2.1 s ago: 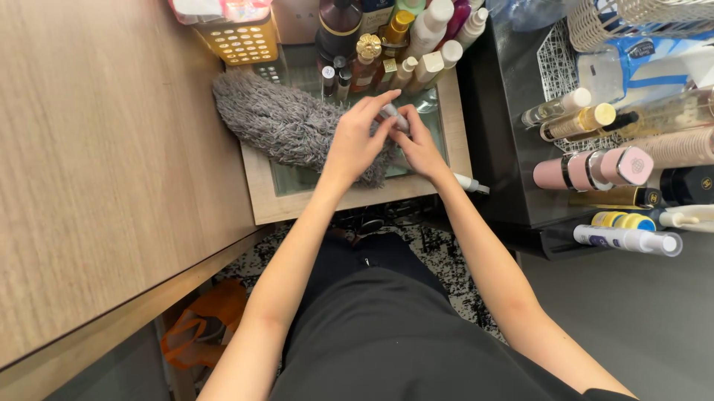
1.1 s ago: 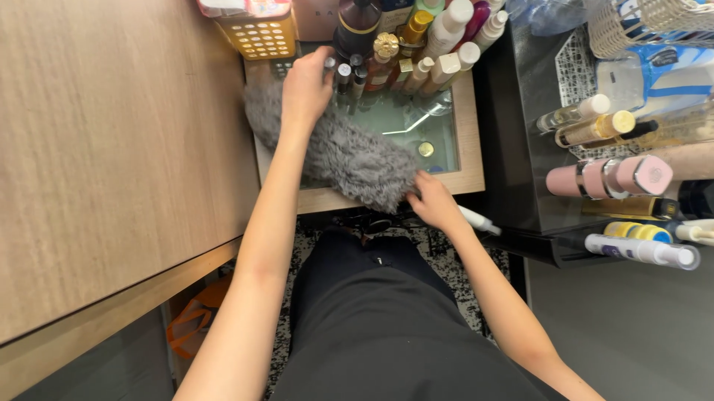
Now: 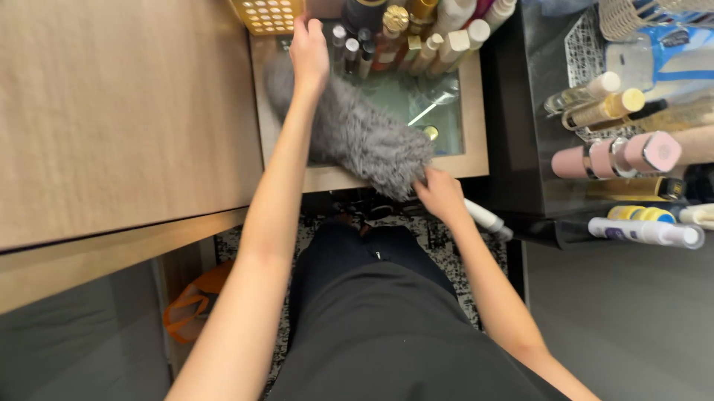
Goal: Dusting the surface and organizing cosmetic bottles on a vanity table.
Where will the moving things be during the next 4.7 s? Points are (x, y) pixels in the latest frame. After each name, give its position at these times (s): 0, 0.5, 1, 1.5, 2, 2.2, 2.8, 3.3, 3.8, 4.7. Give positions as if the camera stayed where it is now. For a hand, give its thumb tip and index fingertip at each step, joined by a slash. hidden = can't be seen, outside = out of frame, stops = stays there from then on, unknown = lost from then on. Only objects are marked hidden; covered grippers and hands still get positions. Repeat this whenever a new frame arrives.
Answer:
gray fluffy duster with white handle: (366, 143) (378, 152) (358, 150) (356, 112) (366, 131) (350, 133) (358, 154) (361, 122) (421, 182) (342, 151)
slim cosmetic bottle with silver cap: (338, 40) (342, 26) (351, 28) stops
left hand: (317, 27)/(315, 16) (341, 32)/(345, 24) (332, 40)/(331, 11) (287, 121)/(274, 99) (284, 128)/(269, 106) (288, 130)/(269, 112) (283, 130)/(259, 109) (293, 132)/(267, 111) (310, 136)/(284, 107) (287, 134)/(265, 113)
right hand: (416, 184)/(425, 185) (424, 195)/(433, 199) (416, 182)/(424, 184) (407, 158)/(417, 157) (411, 172)/(421, 175) (398, 169)/(406, 170) (406, 192)/(416, 194) (397, 176)/(408, 176) (458, 236)/(466, 245) (392, 191)/(400, 196)

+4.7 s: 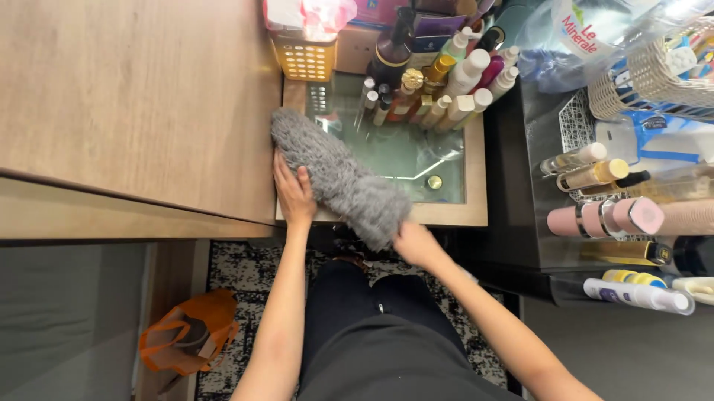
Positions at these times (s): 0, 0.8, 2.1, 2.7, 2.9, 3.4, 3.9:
gray fluffy duster with white handle: (351, 189) (414, 222) (391, 182) (460, 232) (439, 240) (373, 186) (358, 160)
left hand: (303, 169)/(285, 150) (309, 166)/(292, 143) (305, 167)/(293, 146) (310, 168)/(303, 146) (311, 167)/(303, 144) (300, 169)/(291, 147) (302, 168)/(292, 151)
right hand: (393, 232)/(400, 238) (455, 277)/(453, 279) (425, 235)/(436, 248) (476, 306)/(477, 314) (473, 301)/(466, 291) (411, 238)/(406, 233) (391, 201)/(391, 203)

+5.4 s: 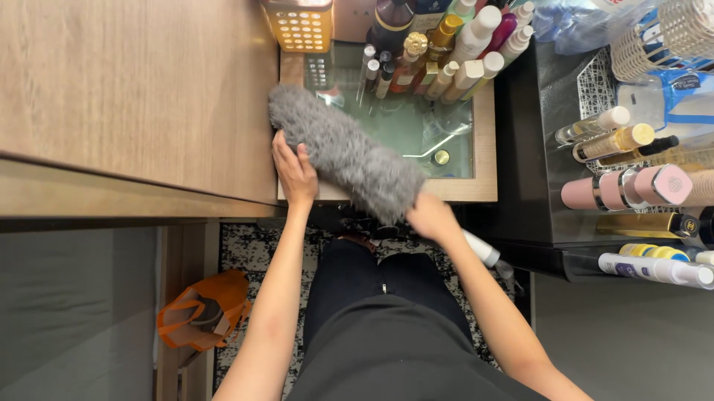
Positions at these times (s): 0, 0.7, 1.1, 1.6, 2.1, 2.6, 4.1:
gray fluffy duster with white handle: (359, 165) (386, 163) (423, 198) (479, 195) (391, 201) (347, 164) (349, 129)
left hand: (299, 148)/(287, 131) (305, 151)/(289, 128) (308, 151)/(296, 128) (312, 151)/(302, 129) (304, 148)/(294, 125) (306, 150)/(289, 126) (325, 173)/(299, 144)
right hand: (399, 210)/(405, 210) (420, 218)/(424, 221) (466, 261)/(463, 264) (475, 279)/(469, 271) (434, 251)/(437, 255) (387, 203)/(381, 194) (398, 208)/(403, 211)

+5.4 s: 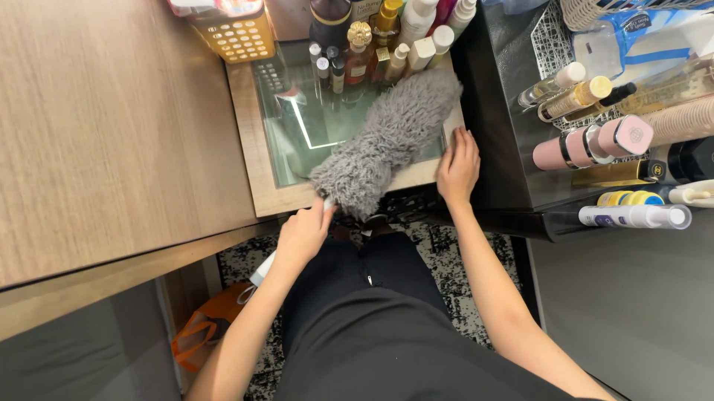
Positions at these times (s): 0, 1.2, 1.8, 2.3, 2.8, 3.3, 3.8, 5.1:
gray fluffy duster with white handle: (377, 154) (387, 174) (370, 180) (361, 174) (410, 166) (384, 167) (331, 210) (308, 207)
left hand: (334, 213)/(323, 221) (331, 214)/(325, 224) (320, 231)/(313, 240) (322, 230)/(316, 236) (361, 205)/(350, 216) (343, 222)/(334, 234) (282, 265)/(283, 268) (282, 277)/(283, 284)

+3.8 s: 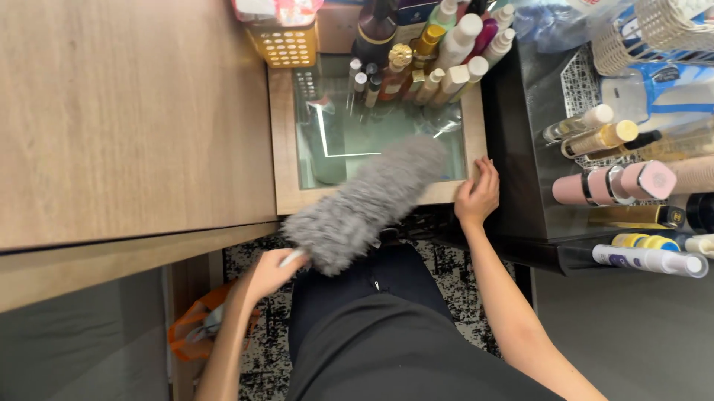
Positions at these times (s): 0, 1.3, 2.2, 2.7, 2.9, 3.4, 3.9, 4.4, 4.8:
gray fluffy duster with white handle: (355, 214) (332, 209) (434, 181) (368, 192) (350, 215) (323, 210) (303, 198) (366, 192) (430, 180)
left hand: (303, 260)/(301, 265) (300, 273)/(298, 281) (377, 218)/(363, 223) (326, 245)/(315, 249) (298, 260)/(292, 265) (272, 279)/(270, 286) (282, 280)/(283, 284) (324, 249)/(316, 250) (372, 212)/(359, 220)

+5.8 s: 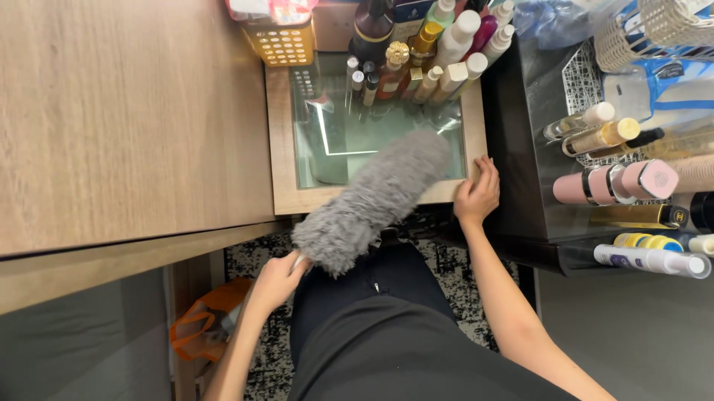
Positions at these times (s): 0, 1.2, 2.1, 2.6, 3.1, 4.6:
gray fluffy duster with white handle: (363, 212) (402, 184) (426, 181) (401, 201) (367, 195) (349, 156)
left hand: (307, 263)/(306, 264) (349, 230)/(338, 237) (373, 217)/(359, 226) (348, 235)/(347, 241) (319, 251)/(315, 257) (301, 179)/(286, 157)
right hand: (470, 182)/(475, 162) (467, 183)/(476, 164) (470, 183)/(480, 163) (473, 183)/(479, 164) (468, 185)/(471, 166) (377, 200)/(382, 207)

